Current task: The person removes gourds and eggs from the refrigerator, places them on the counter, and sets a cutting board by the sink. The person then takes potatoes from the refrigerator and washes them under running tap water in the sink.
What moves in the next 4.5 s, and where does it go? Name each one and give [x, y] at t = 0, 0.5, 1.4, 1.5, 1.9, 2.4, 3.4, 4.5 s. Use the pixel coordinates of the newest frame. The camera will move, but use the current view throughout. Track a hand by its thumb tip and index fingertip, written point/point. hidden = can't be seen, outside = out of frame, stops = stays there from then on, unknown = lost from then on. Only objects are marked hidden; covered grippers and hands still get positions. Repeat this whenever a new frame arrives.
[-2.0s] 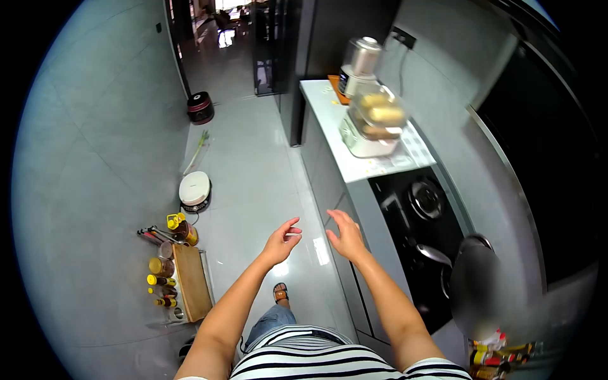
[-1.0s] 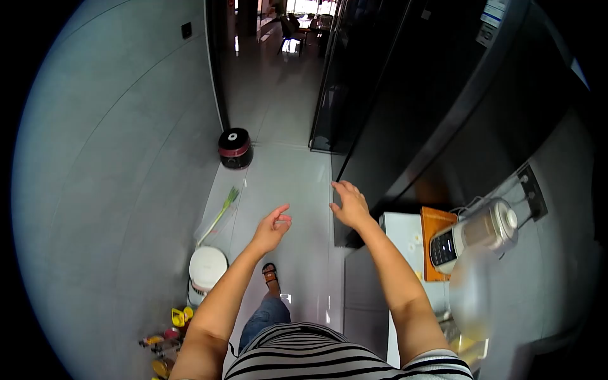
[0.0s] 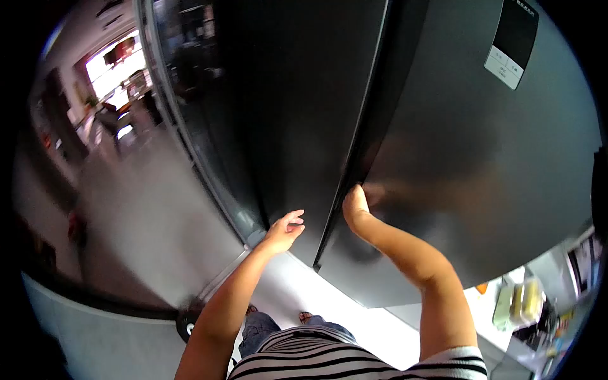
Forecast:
dark refrigerator door: [465, 152] [472, 233] [455, 368] [460, 368] [476, 349] stops
left hand: [303, 227]/[302, 211] [295, 244]/[309, 223] [303, 342]/[330, 340] [303, 339]/[330, 335] [307, 299]/[329, 289] [343, 276]/[362, 260] [376, 278]/[393, 260] [355, 264]/[372, 244]
right hand: [349, 209]/[351, 197] [315, 259]/[323, 256] outside outside [330, 331]/[350, 332] [361, 296]/[380, 291] [374, 304]/[398, 284] [359, 288]/[389, 282]

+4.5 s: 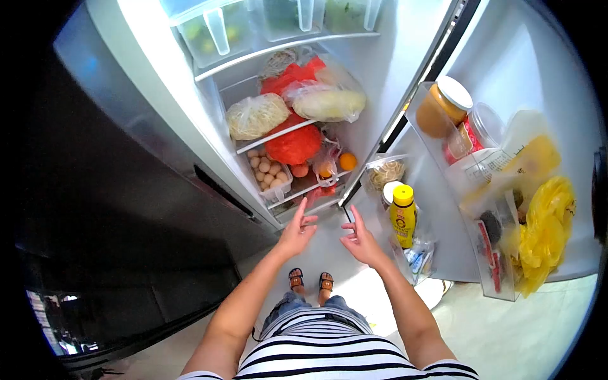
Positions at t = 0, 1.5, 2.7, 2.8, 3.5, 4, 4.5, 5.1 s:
pink plastic bag of gourds: hidden [313, 195] [302, 199] [301, 199] [308, 207] [309, 212] [311, 217] [311, 217]
slender green gourd: hidden hidden hidden [303, 191] [303, 191] [320, 198] [304, 221] [290, 220]
left hand: [314, 229]/[303, 199] [312, 238]/[307, 223] [296, 202]/[292, 196] [293, 202]/[292, 197] [300, 221]/[301, 213] [296, 210]/[286, 201] [305, 218]/[308, 215] [293, 220]/[295, 217]
right hand: [342, 241]/[355, 206] [325, 237]/[328, 221] [307, 203]/[311, 200] [305, 201]/[311, 198] [317, 209]/[320, 209] [328, 205]/[324, 212] [313, 241]/[315, 233] [308, 203]/[306, 195]

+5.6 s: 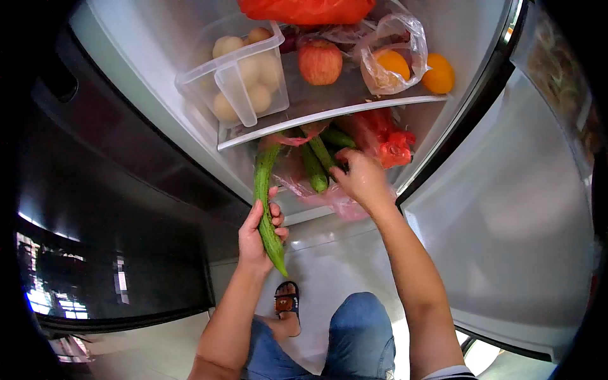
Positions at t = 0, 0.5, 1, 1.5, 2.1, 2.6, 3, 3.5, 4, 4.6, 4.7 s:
pink plastic bag of gourds: [323, 171] [323, 171] [323, 171] [323, 171] [323, 171] [354, 173] [340, 174] stops
slender green gourd: [263, 204] [281, 209] [269, 209] [274, 215] [308, 223] [280, 211] hidden hidden hidden hidden hidden
ridged green gourd: [323, 155] [341, 174] [289, 200] [292, 207] [325, 215] [314, 181] [305, 187] [303, 184] [296, 184] stops
large green gourd: [313, 171] [313, 171] [313, 171] [328, 164] [355, 202] [303, 203] [292, 201] [291, 202] [285, 202] stops
short green gourd: hidden hidden hidden hidden hidden hidden [338, 143] [338, 143] [338, 143] [338, 143] [336, 171]
left hand: [257, 201]/[273, 190] [277, 203]/[294, 189] [287, 214]/[285, 198] [293, 219]/[289, 200] [328, 230]/[324, 214] [302, 210]/[303, 193] [293, 205]/[298, 188] [291, 206]/[298, 189] [287, 207]/[294, 189] stops
right hand: [337, 169]/[342, 156] [348, 190]/[346, 176] [317, 215]/[325, 186] [343, 166]/[334, 172] [376, 250]/[367, 235] [350, 215]/[348, 196] [371, 149]/[376, 118] [353, 159]/[361, 138] [350, 156]/[357, 144] [358, 202]/[363, 187] [353, 204]/[358, 184]

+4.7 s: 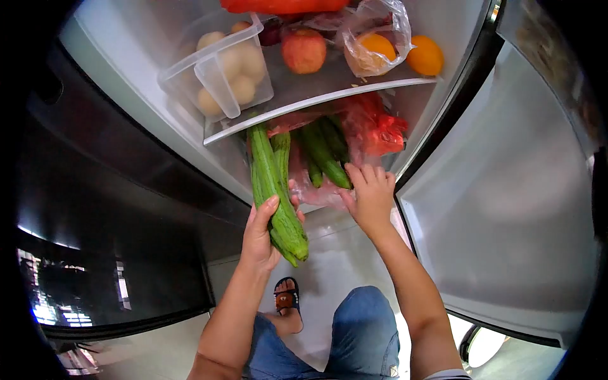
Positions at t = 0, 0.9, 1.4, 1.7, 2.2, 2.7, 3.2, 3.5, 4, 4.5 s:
pink plastic bag of gourds: [328, 161] [328, 161] [328, 161] [328, 161] [328, 161] [329, 161] [337, 150] [335, 155] [329, 156] [326, 161]
slender green gourd: hidden hidden hidden hidden [272, 186] [269, 184] [259, 178] [259, 177] [262, 180] [257, 187]
ridged green gourd: [283, 171] [301, 179] [304, 192] [306, 200] hidden hidden hidden hidden hidden hidden
large green gourd: [273, 192] [287, 192] [289, 199] [287, 189] [290, 194] [284, 192] [277, 192] [276, 192] [278, 194] [271, 196]
short green gourd: [326, 160] [353, 163] [313, 198] [319, 183] [311, 194] [307, 194] [301, 186] [300, 187] [302, 193] [296, 195]
left hand: [274, 199]/[279, 180] [289, 201]/[302, 184] [289, 209]/[306, 200] [289, 198]/[305, 184] [290, 203]/[303, 192] [287, 203]/[299, 189] [277, 199]/[298, 179] [276, 200]/[296, 181] [280, 206]/[301, 186] [272, 210]/[293, 188]
right hand: [345, 193]/[350, 172] [371, 191]/[376, 178] [322, 245]/[333, 212] [335, 224]/[348, 192] [325, 242]/[329, 208] [349, 219]/[347, 189] [382, 156]/[385, 130] [367, 181]/[374, 147] [335, 175]/[345, 152] [353, 178]/[361, 162]

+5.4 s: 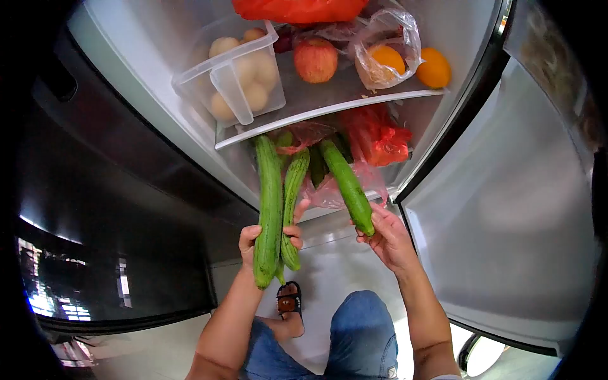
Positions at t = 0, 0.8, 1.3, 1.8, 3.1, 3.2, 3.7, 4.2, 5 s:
ridged green gourd: [292, 199] [289, 198] [288, 196] [289, 195] [326, 179] [328, 172] [351, 223] hidden hidden
large green gourd: [271, 211] [272, 209] [273, 208] [272, 207] [320, 216] [319, 214] [363, 353] hidden hidden
short green gourd: [348, 186] [314, 165] [318, 164] [318, 164] hidden hidden hidden hidden hidden
curved green gourd: hidden [340, 149] [340, 149] [341, 152] [341, 192] [342, 187] [523, 298] hidden hidden
right hand: [374, 212]/[356, 201] [323, 179]/[328, 163] [344, 180]/[345, 165] [334, 179]/[345, 179] [361, 260]/[369, 247] [365, 268]/[375, 251] [516, 352]/[496, 342] unknown

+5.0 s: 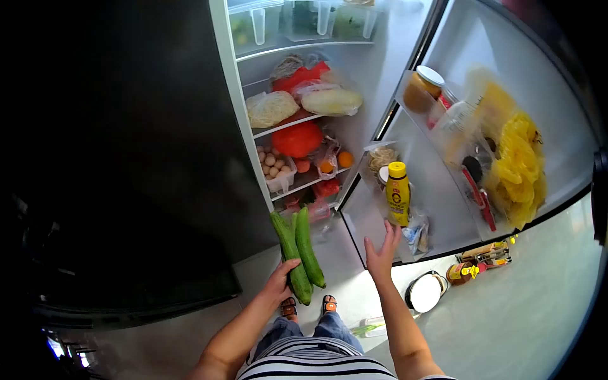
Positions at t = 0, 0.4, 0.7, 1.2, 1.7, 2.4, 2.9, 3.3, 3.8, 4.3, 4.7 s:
large green gourd: [292, 256] [282, 245] [282, 237] [282, 236] [281, 234] [281, 236] [281, 252] [273, 277] [269, 306] [242, 329] [245, 328]
curved green gourd: [306, 248] [293, 234] [287, 222] [286, 221] [285, 218] [285, 221] [288, 238] [285, 267] [282, 297] [251, 317] [256, 315]
three eggs: hidden [278, 166] [278, 166] [276, 166] [277, 167] [276, 161] [317, 197] [336, 245] [333, 285] [289, 306] [294, 302]
left hand: [297, 259]/[304, 255] [286, 248]/[293, 244] [286, 235]/[292, 232] [286, 234]/[292, 230] [286, 231]/[293, 227] [284, 234]/[294, 229] [284, 253]/[297, 244] [277, 284]/[290, 268] [275, 316]/[289, 295] [248, 338]/[260, 316] [255, 338]/[261, 312]
right hand: [370, 238]/[387, 224] [309, 201]/[311, 186] [281, 177]/[279, 168] [272, 177]/[275, 163] [273, 176]/[274, 163] [272, 158]/[271, 157] [327, 186]/[308, 191] [352, 237]/[327, 236] [349, 277]/[322, 276] [302, 297]/[275, 301] [306, 291]/[280, 300]

